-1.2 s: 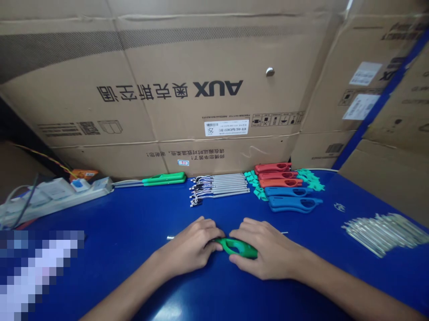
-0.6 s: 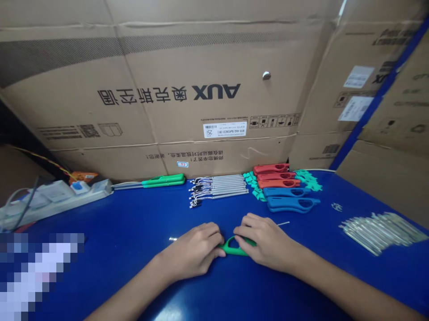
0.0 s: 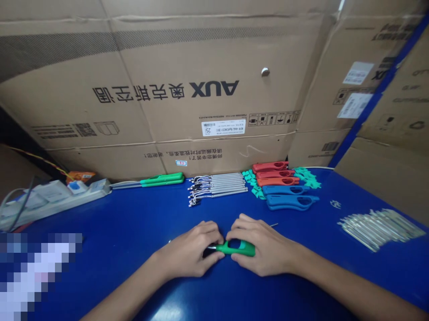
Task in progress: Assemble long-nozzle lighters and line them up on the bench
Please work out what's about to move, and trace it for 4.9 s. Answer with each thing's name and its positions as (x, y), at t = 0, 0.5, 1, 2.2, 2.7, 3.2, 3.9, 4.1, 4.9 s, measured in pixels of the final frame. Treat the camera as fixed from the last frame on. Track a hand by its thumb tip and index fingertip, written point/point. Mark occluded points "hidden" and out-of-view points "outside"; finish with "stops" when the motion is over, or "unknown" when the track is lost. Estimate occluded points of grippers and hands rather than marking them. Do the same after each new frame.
green long-nozzle lighter body: (225, 250) (226, 244) (227, 247) (233, 256) (233, 258) (242, 274) (238, 262) (237, 261) (232, 265)
green lighter casing half: (239, 247) (240, 243) (242, 247) (242, 223) stops
dark-handled screwdriver: (273, 225) (277, 220) (276, 218) (255, 249) (253, 247) (260, 255) outside outside (275, 257)
silver metal tube: hidden hidden hidden (238, 246) (238, 245) (253, 262) (405, 218) (399, 217) hidden
left hand: (222, 254)/(223, 250) (220, 245)/(219, 251) (221, 250)/(222, 249) (228, 255)/(229, 255) (225, 248)/(223, 257) (231, 262)/(225, 272) (228, 253)/(231, 257) (227, 251)/(229, 255) (190, 262)/(208, 251)
right hand: (235, 257)/(228, 247) (235, 251)/(233, 246) (236, 246)/(240, 248) (244, 253)/(245, 252) (245, 252)/(244, 251) (258, 273)/(258, 260) (413, 220)/(420, 228) (403, 221)/(409, 226) (259, 273)/(257, 263)

